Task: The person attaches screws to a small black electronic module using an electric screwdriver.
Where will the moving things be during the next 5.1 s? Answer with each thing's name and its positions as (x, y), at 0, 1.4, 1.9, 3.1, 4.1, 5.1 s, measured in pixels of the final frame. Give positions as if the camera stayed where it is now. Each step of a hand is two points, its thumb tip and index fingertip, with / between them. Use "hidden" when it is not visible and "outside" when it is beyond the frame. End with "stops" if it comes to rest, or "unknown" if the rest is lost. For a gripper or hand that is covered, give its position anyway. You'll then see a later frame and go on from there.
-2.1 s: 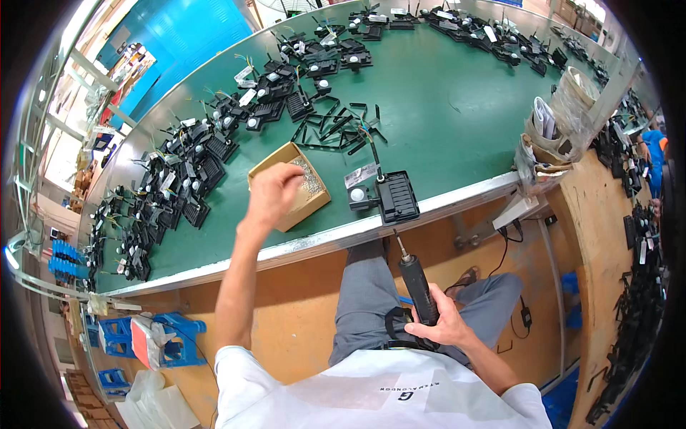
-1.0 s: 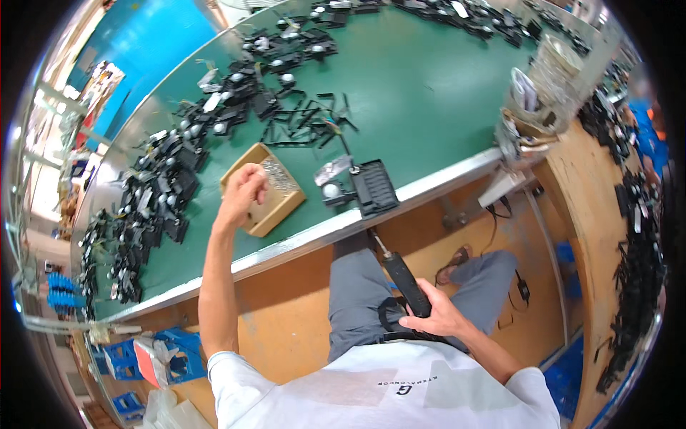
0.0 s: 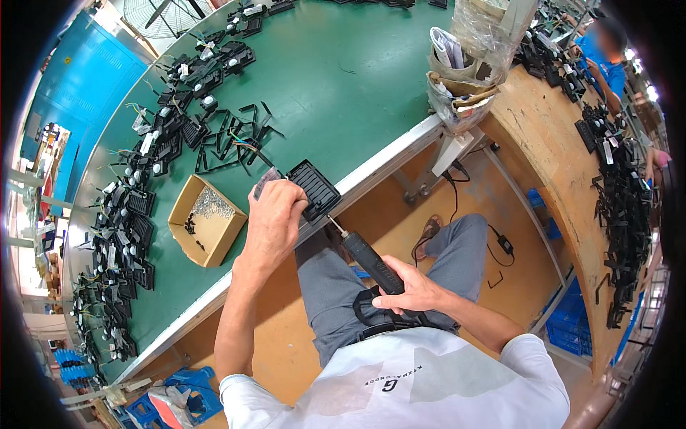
black electric screwdriver: (371, 263) (357, 260) (358, 256) (354, 257) (369, 242) (383, 241)
left hand: (300, 205)/(300, 202) (307, 206)/(307, 202) (311, 206)/(310, 200) (302, 211)/(313, 201) (307, 214)/(321, 195) (312, 211)/(316, 192)
right hand: (375, 304)/(371, 274) (363, 300)/(351, 265) (365, 296)/(353, 262) (361, 297)/(352, 265) (379, 281)/(374, 239) (393, 281)/(385, 254)

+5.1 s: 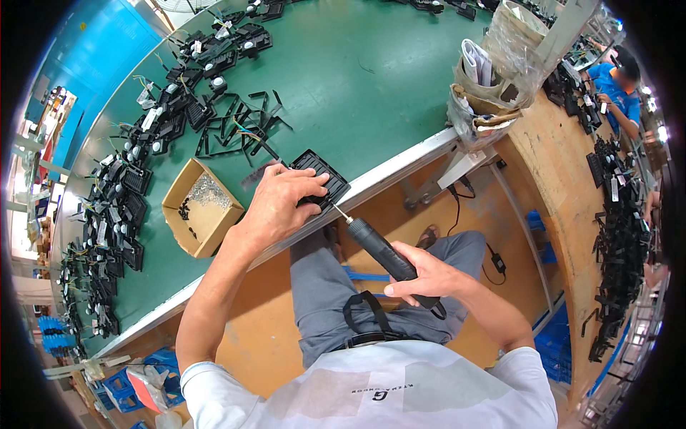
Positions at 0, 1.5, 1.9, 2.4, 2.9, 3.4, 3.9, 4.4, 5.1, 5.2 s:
black electric screwdriver: (382, 251) (380, 236) (409, 267) (385, 285) (367, 295) (367, 294) (395, 281) (454, 288) (448, 296) (447, 295)
black sensor module with label tag: (315, 182) (316, 176) (320, 175) (251, 188) (122, 191) (138, 176) hidden hidden hidden hidden
left hand: (312, 211)/(319, 192) (317, 210)/(322, 188) (334, 214)/(335, 180) (254, 213)/(252, 188) (118, 181)/(112, 177) (119, 179)/(116, 166) (152, 116)/(151, 101) (426, 180)/(436, 177) (461, 69)/(460, 56) (464, 68)/(462, 50)
right hand: (387, 294)/(382, 265) (394, 282)/(394, 242) (420, 304)/(421, 263) (391, 322)/(394, 287) (372, 326)/(370, 292) (367, 323)/(367, 288) (388, 312)/(391, 293) (441, 303)/(445, 292) (440, 303)/(438, 303) (439, 302)/(438, 302)

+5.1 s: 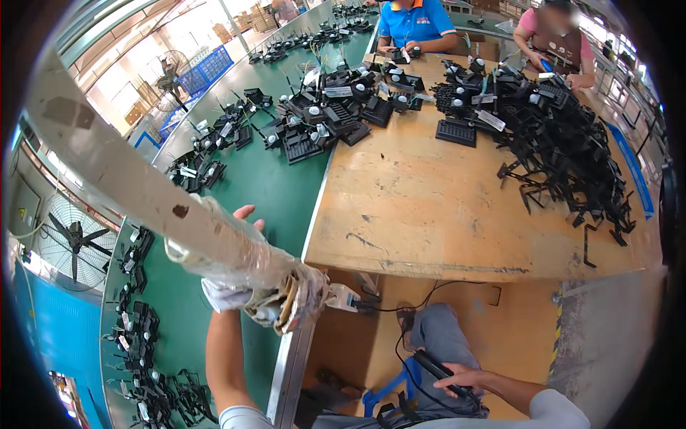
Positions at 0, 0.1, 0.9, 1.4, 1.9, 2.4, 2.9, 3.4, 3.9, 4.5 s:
black electric screwdriver: (439, 371) (438, 371) (438, 368) (441, 363) (436, 365) (423, 368) (419, 362) stops
black sensor module with wires: (300, 147) (300, 147) (296, 149) (261, 235) (231, 335) (237, 400) (246, 412) (245, 405) (248, 413) (255, 414)
left hand: (259, 228)/(251, 211) (265, 214)/(252, 197) (300, 171)/(285, 145) (259, 270)/(250, 243) (243, 344)/(216, 325) (254, 395)/(227, 389) (262, 414)/(230, 401) (255, 405)/(232, 393) (249, 408)/(246, 404) outside/(214, 426)
right hand: (434, 387)/(438, 380) (434, 385)/(437, 379) (427, 380)/(431, 378) (432, 374)/(436, 371) (433, 376)/(432, 372) (415, 376)/(421, 371) (414, 369)/(420, 365) stops

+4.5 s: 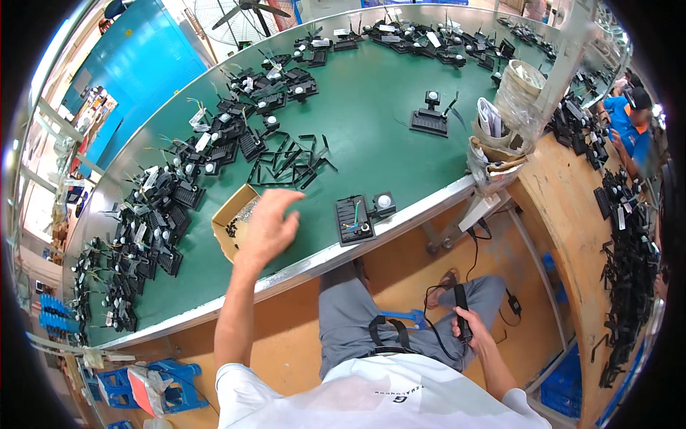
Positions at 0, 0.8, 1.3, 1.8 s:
black U-shaped metal bracket: hidden (281, 147) (307, 216) (336, 218)
left hand: (296, 214)/(302, 194) (275, 155)/(274, 150) (293, 227)/(307, 219) (321, 229)/(339, 222)

